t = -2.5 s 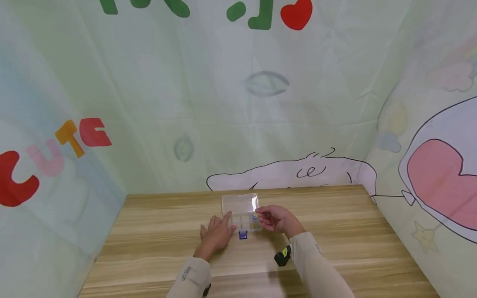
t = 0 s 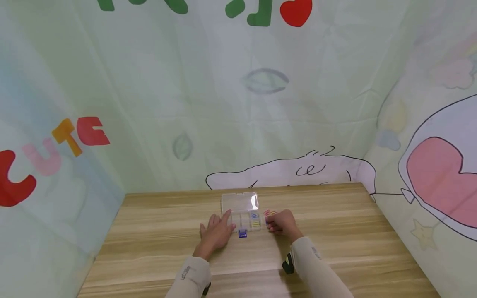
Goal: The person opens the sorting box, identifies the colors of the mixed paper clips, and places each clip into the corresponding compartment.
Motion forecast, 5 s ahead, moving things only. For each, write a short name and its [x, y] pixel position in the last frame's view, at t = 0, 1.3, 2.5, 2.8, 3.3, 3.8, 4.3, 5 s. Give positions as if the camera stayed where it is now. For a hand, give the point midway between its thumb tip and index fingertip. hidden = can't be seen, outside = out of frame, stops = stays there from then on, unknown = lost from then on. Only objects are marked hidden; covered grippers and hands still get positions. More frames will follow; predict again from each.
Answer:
blue paper clip: [267, 219] [268, 217] [258, 206] [255, 216] hidden hidden hidden hidden
right hand: [258, 219] [260, 213] [250, 202] [253, 203] [259, 204] [263, 209] [262, 215] [262, 221]

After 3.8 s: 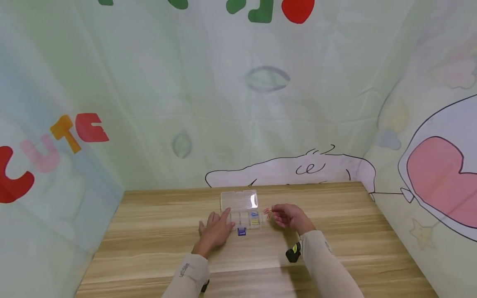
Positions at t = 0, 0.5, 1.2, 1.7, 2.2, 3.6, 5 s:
red paper clip: hidden [269, 219] [269, 219] [269, 219] [263, 213] [246, 209] [244, 214]
right hand: [262, 207] [261, 214] [261, 219] [262, 220] [253, 212] [238, 206] [259, 206]

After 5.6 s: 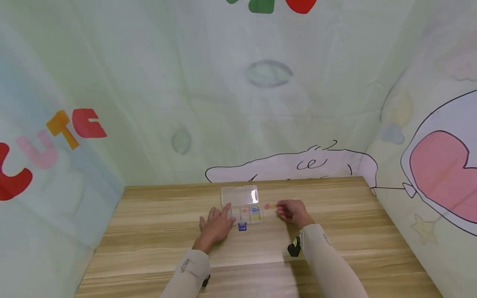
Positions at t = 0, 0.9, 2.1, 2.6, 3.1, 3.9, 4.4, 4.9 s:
yellow paper clip: [274, 208] [272, 210] [272, 209] [269, 203] [260, 205] [257, 210] [255, 217] [255, 217]
right hand: [269, 202] [263, 210] [265, 208] [261, 201] [252, 202] [248, 208] [251, 205] [262, 199]

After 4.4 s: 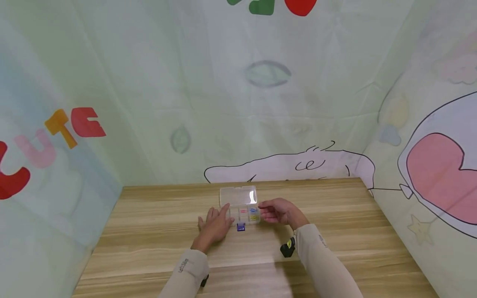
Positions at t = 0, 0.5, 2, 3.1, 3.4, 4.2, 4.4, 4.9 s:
red paper clip: hidden [268, 206] [268, 208] [262, 205] [256, 202] [247, 203] [247, 202] [244, 211]
right hand: [250, 205] [261, 200] [266, 213] [254, 203] [248, 201] [239, 201] [240, 200] [244, 199]

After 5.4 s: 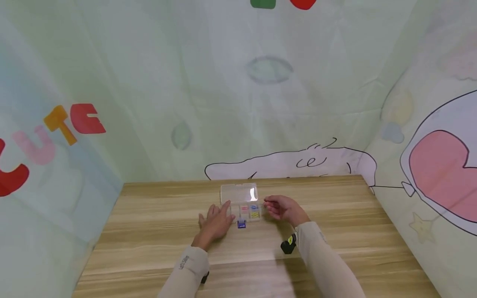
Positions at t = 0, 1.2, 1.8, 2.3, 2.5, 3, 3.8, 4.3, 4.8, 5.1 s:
red paper clip: hidden [265, 205] [269, 207] [266, 207] [262, 204] [252, 200] [246, 199] [245, 207] [245, 207] hidden
right hand: [256, 197] [258, 207] [266, 210] [257, 206] [254, 202] [244, 198] [237, 198] [241, 197] [253, 197] [257, 199]

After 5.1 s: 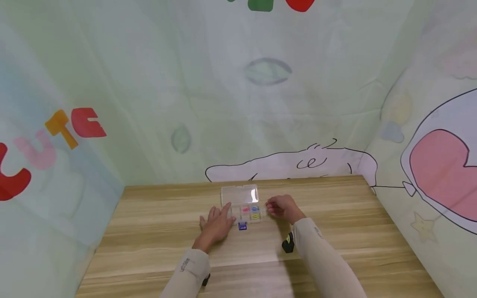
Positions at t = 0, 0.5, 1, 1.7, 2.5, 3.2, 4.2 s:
red paper clip: hidden hidden [268, 206] [269, 207] [260, 201] [248, 197] [246, 201]
right hand: [258, 201] [258, 202] [260, 206] [264, 209] [252, 199] [239, 195] [238, 200]

